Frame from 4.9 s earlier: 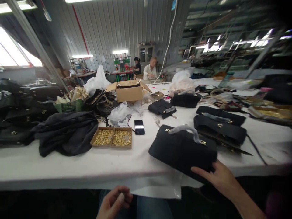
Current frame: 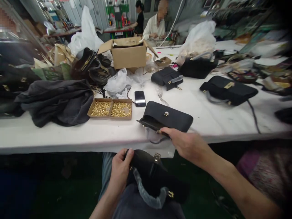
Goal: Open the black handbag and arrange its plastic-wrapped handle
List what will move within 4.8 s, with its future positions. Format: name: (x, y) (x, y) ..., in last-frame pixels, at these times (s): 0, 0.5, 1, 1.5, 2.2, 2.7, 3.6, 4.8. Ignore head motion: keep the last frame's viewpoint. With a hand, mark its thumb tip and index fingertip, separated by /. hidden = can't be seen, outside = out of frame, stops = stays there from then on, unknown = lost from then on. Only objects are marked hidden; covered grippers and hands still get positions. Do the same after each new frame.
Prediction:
black handbag with plastic-wrapped handle: (155, 179) (160, 153) (168, 128) (164, 129) (161, 101) (157, 101) stops
black handbag with plastic-wrapped handle: (167, 119) (184, 94) (184, 94) (184, 94) (184, 94) (203, 78) (207, 81) (209, 84)
black handbag with plastic-wrapped handle: (228, 91) (228, 91) (228, 91) (228, 91) (228, 91) (228, 91) (207, 96) (202, 97)
left hand: (133, 150)/(134, 158) (146, 110)/(142, 121) (177, 86)/(169, 94) (167, 89)/(160, 97) (169, 87)/(164, 87) (196, 76)/(186, 84) (201, 78)/(193, 92) (196, 79)/(188, 90)
right hand: (175, 139)/(163, 130) (202, 112)/(187, 109) (194, 107)/(196, 108) (187, 109)/(184, 107) (186, 113)/(186, 112) (196, 95)/(192, 95) (214, 84)/(204, 83) (236, 83)/(229, 87)

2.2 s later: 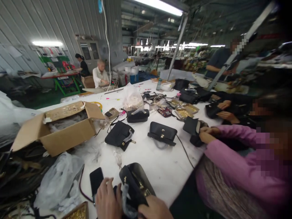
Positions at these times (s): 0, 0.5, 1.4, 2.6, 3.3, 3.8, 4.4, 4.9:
black handbag with plastic-wrapped handle: (137, 181) (140, 175) (145, 169) (147, 171) (150, 166) (151, 164) (148, 159) (149, 155)
black handbag with plastic-wrapped handle: (162, 134) (162, 134) (152, 155) (150, 158) (152, 159) (152, 160) (161, 154) (176, 152)
left hand: (118, 185)/(114, 179) (134, 185)/(129, 195) (139, 171)/(139, 184) (137, 167)/(135, 181) (139, 162)/(141, 173) (143, 162)/(144, 172) (149, 162)/(149, 168) (152, 150)/(159, 157)
right hand: (143, 214)/(142, 215) outside (151, 161)/(144, 159) (162, 152)/(161, 152) (164, 168)/(165, 176) (166, 165)/(167, 167) (165, 138)/(172, 137) (162, 173)/(163, 166)

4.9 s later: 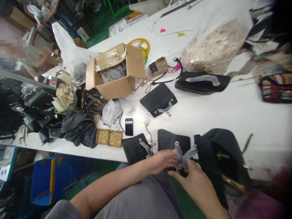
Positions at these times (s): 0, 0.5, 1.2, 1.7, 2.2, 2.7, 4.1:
black handbag with plastic-wrapped handle: (136, 149) (135, 150) (137, 142) (139, 141) (142, 141) (144, 140) (147, 136)
black handbag with plastic-wrapped handle: (173, 147) (174, 153) (153, 146) (155, 148) (157, 150) (159, 152) (164, 136)
black handbag with plastic-wrapped handle: (219, 161) (212, 156) (169, 143) (170, 146) (170, 149) (170, 152) hidden
black handbag with plastic-wrapped handle: (202, 83) (202, 83) (202, 83) (197, 81) (185, 126) (184, 130) (198, 144)
left hand: (178, 153)/(182, 159) (154, 150)/(150, 150) (152, 151)/(151, 149) unknown
right hand: (176, 169)/(183, 161) (190, 158)/(195, 162) (149, 166)/(145, 157) (212, 80)/(212, 74) (181, 135)/(179, 135) (192, 145)/(189, 145) (201, 163)/(198, 156)

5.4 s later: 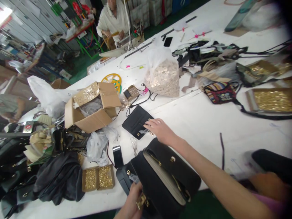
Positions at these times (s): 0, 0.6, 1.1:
black handbag with plastic-wrapped handle: (138, 167) (145, 177) (151, 177)
black handbag with plastic-wrapped handle: (168, 176) (172, 175) (176, 178)
black handbag with plastic-wrapped handle: (138, 122) (149, 117) hidden
left hand: (148, 179)/(149, 176) (149, 182)/(149, 182) (152, 184)/(147, 186)
right hand: (156, 132)/(147, 130) (148, 109)/(146, 110) unknown

